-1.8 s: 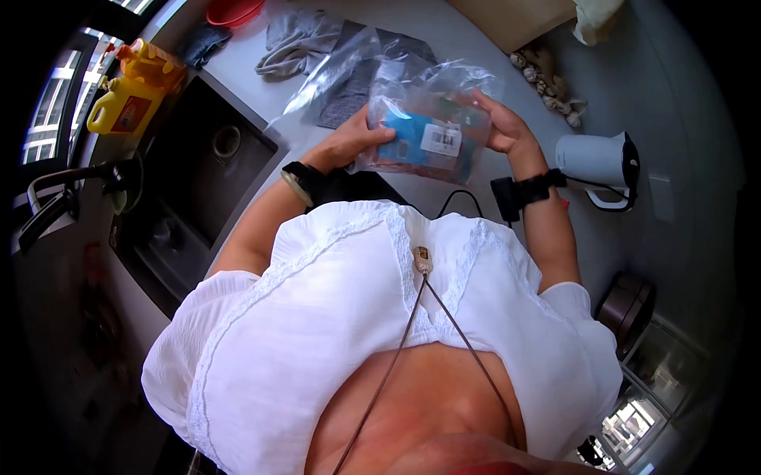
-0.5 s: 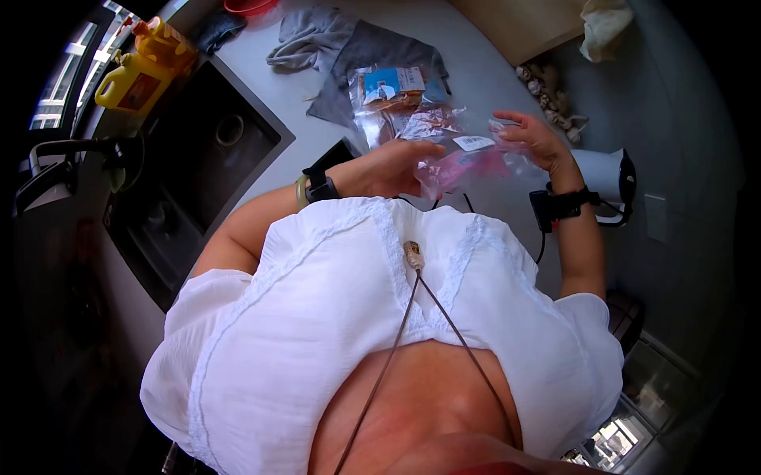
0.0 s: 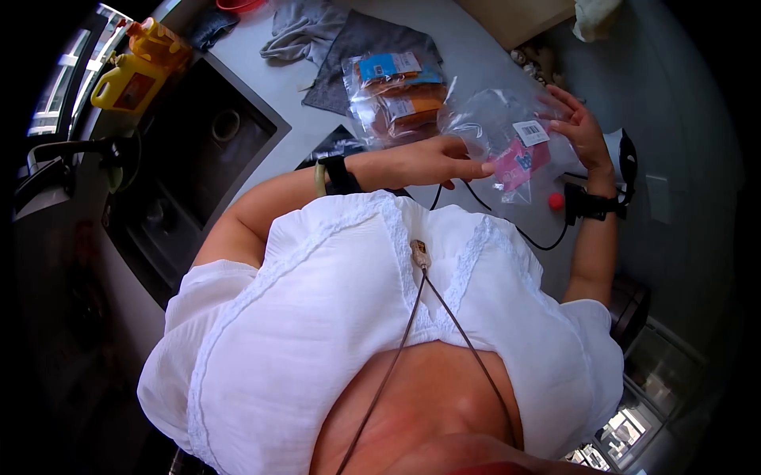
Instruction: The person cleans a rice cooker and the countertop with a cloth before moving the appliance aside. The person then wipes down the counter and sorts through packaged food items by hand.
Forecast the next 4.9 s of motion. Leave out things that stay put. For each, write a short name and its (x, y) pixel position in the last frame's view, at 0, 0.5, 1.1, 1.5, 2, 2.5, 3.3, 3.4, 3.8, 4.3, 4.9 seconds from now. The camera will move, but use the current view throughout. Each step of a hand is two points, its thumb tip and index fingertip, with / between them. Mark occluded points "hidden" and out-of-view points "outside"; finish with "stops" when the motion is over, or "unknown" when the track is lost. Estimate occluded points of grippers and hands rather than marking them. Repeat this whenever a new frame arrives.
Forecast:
clear plastic bag with pink label: (502, 142) (534, 127) (498, 123) (491, 116) (480, 121) (495, 109) stops
blue-label snack packet: (385, 71) (385, 71) (385, 71) (385, 71) (389, 66) (388, 40) (423, 58) (425, 58) (405, 56) (390, 56) (418, 54)
light gray cloth: (302, 31) (302, 31) (302, 31) (302, 31) (302, 31) (302, 31) (306, 24) (307, 26) outside (338, 34) (281, 23)
left hand: (487, 172)/(471, 168) (341, 117)/(345, 117) (366, 125)/(368, 122) (350, 104)/(352, 103) (359, 92)/(366, 66) (356, 38)/(362, 37) (299, 44)/(295, 29) (296, 41)/(292, 29) (317, 20)/(315, 6) (338, 25)/(343, 7) (239, 18)/outside
right hand: (553, 124)/(547, 89) (582, 131)/(584, 100) (510, 110)/(518, 98) (468, 85)/(485, 102) (470, 88)/(487, 100) (449, 89)/(456, 99) (436, 50)/(425, 44) (437, 51)/(428, 45) (420, 44)/(409, 36) (413, 47)/(403, 37) (437, 47)/(426, 36)

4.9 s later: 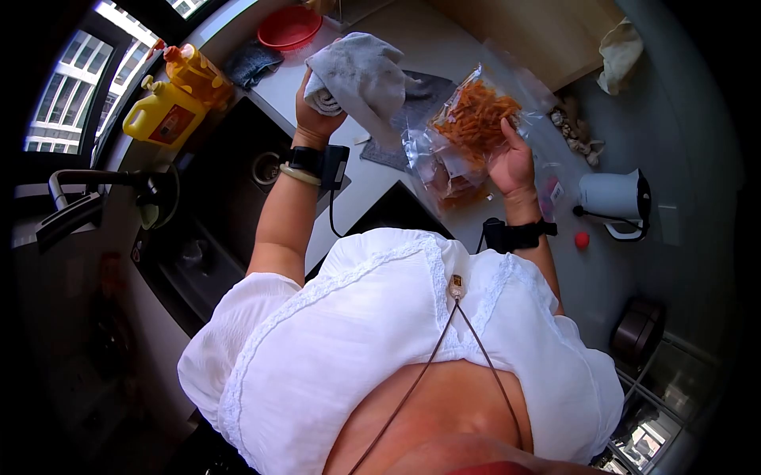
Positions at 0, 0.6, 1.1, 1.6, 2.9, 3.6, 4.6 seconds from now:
blue-label snack packet: (476, 116) (479, 117) (477, 127) (414, 98) (331, 136) (353, 135) (349, 117)
light gray cloth: (358, 78) (340, 96) (336, 88) stops
dark gray cloth: (410, 116) (410, 116) (410, 116) (410, 116) (410, 116) (408, 102) (411, 93)
left hand: (312, 65)/(340, 46) (335, 76)/(321, 59) (465, 119)/(467, 118) (403, 95)/(407, 93) (325, 145)/(332, 134) (342, 138)/(349, 132) (341, 122)/(347, 114)
right hand: (505, 121)/(492, 106) (507, 124)/(496, 109) (495, 133)/(486, 116) (517, 153)/(532, 160) (449, 114)/(452, 102) (422, 96)/(430, 89) (419, 72)/(411, 60)

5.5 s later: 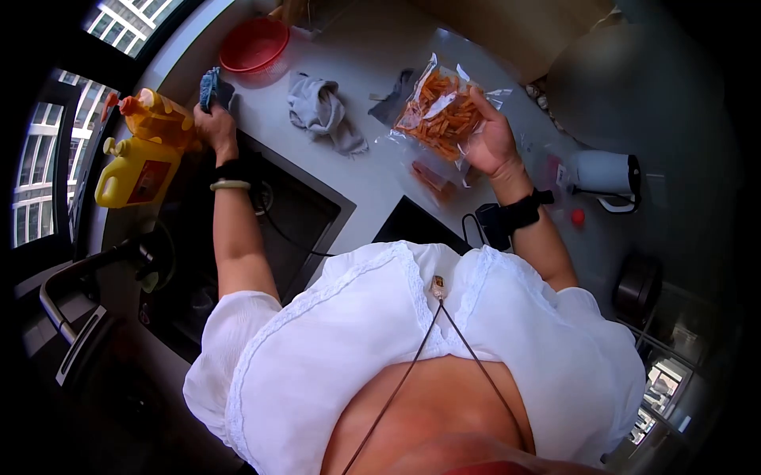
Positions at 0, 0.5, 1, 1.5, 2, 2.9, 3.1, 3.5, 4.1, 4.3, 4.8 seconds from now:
blue-label snack packet: (442, 113) (479, 170) (528, 161) (499, 166) (484, 154) (508, 177) (535, 176) (502, 180) (522, 176) (504, 178) (485, 174)
blue knitted cloth: (215, 91) (488, 99) (489, 136) (456, 123) (441, 169) (491, 114) (515, 148) (440, 101) (382, 121) stops
left hand: (215, 97)/(215, 97) (492, 141)/(501, 99) (496, 178)/(499, 136) (457, 121)/(469, 119) (427, 138)/(474, 137) (507, 156)/(501, 118) (524, 199)/(535, 161) (438, 115)/(440, 110) (458, 138)/(460, 134) (492, 168)/(495, 161) (483, 168)/(476, 160)
right hand: (474, 91)/(448, 85) (519, 135)/(479, 115) (562, 150)/(517, 131) (547, 147)/(505, 131) (528, 121)/(536, 97) (541, 158)/(506, 132) (545, 148)/(512, 123) (538, 156)/(492, 136) (555, 160)/(510, 137) (523, 170)/(502, 146) (525, 170)/(532, 168)

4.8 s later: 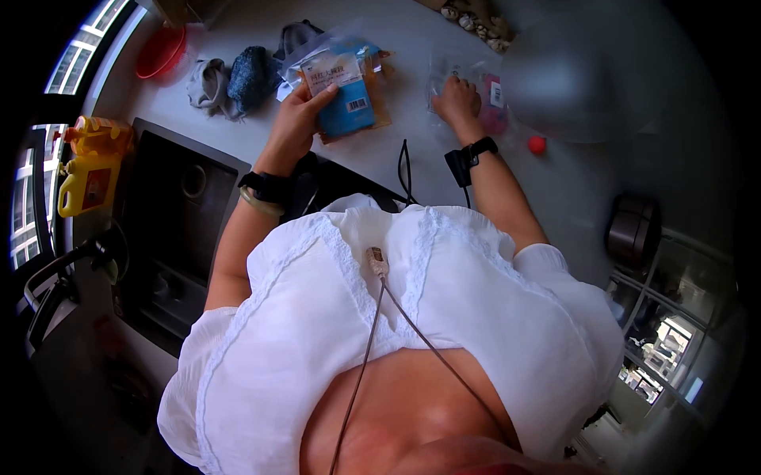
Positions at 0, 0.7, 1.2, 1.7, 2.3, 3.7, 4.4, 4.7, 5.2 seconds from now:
clear plastic bag with pink label: (471, 97) (434, 92) (418, 103) (405, 97) (446, 115) (389, 152) stops
blue-label snack packet: (340, 94) (387, 127) (397, 114) (420, 99) (453, 123) (449, 128) stops
blue-label snack packet: hidden (341, 59) (341, 59) (341, 59) (341, 59) (339, 57) (321, 56) (313, 49) (313, 61)
blue knitted cloth: (251, 80) (251, 80) (251, 80) (251, 80) (251, 80) (219, 73) (242, 84) (224, 78) (283, 20)
left hand: (333, 87)/(337, 84) (391, 109)/(392, 112) (385, 112)/(392, 101) (422, 117)/(430, 111) (444, 115)/(447, 102) (201, 80)/(209, 72) (219, 91)/(227, 84) (217, 91)/(222, 80) (308, 40)/(292, 6)
right hand: (439, 92)/(450, 88) (463, 98)/(468, 97) (421, 123)/(423, 119) (414, 129)/(417, 126) (464, 111)/(469, 111) (345, 61)/(349, 69) (327, 64)/(330, 68) (328, 42)/(323, 45) (334, 45)/(315, 22)

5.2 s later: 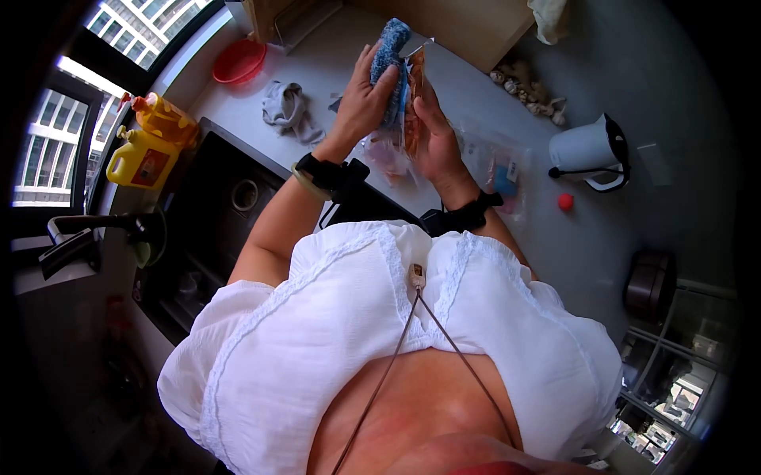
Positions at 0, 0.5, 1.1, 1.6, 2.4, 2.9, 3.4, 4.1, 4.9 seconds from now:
clear plastic bag with pink label: (493, 170) (493, 170) (493, 170) (493, 170) (493, 170) (493, 170) (493, 170) (495, 179) (524, 178)
blue-label snack packet: (411, 101) (427, 107) (426, 106) (396, 98) (408, 134) (413, 129) (407, 132) (415, 153) (463, 157)
blue knitted cloth: (391, 62) (411, 44) (398, 68) (387, 68) (414, 57) (373, 67) (323, 121) stops
left hand: (406, 84)/(393, 52) (416, 76)/(414, 43) (390, 72)/(401, 64) (358, 95)/(398, 89) (411, 95)/(405, 60) (365, 77)/(365, 65) (364, 111)/(379, 110) (416, 143)/(416, 144) (463, 132)/(464, 135)
right hand: (433, 92)/(411, 70) (474, 91)/(430, 73) (465, 92)/(428, 79) (428, 87)/(443, 58) (425, 95)/(399, 80) (442, 102)/(415, 93) (438, 117)/(410, 104) (475, 166)/(480, 164) (479, 175)/(481, 170)

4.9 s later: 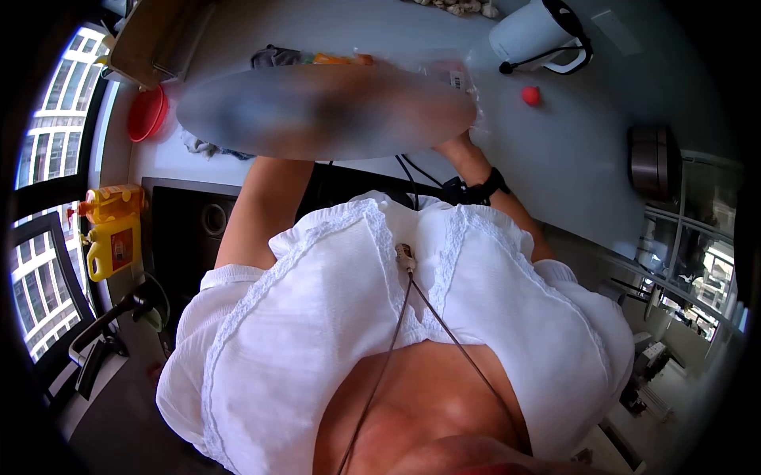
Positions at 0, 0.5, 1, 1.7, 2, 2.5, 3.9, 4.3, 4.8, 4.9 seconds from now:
clear plastic bag with pink label: (446, 95) (435, 88) (415, 88) (392, 103) stops
blue-label snack packet: (389, 93) (420, 84) (430, 88) stops
orange-label snack packet: (337, 59) (337, 59) (337, 59) (306, 71) (332, 77) (324, 66) (328, 92) (316, 60) (279, 94) (289, 75)
blue knitted cloth: (240, 124) (240, 124) (240, 124) (240, 124) (231, 130) (290, 75) (320, 56) (317, 107) (271, 44) (286, 32)
left hand: (377, 67)/(380, 70) (416, 99)/(422, 93) (373, 97)/(365, 88) (309, 94)/(309, 80) (258, 105)/(243, 92) (262, 102)/(252, 77) (295, 69)/(300, 54) (262, 90)/(297, 77) (247, 73)/(267, 50) (263, 71)/(278, 49)
right hand: (407, 107)/(407, 100) (407, 101)/(411, 99) (410, 99)/(413, 94) (334, 82)/(324, 79) (329, 76)/(317, 71) (340, 51)/(306, 60) (352, 53)/(314, 68) (315, 47)/(319, 41) (274, 113)/(270, 68) (273, 102)/(274, 50)

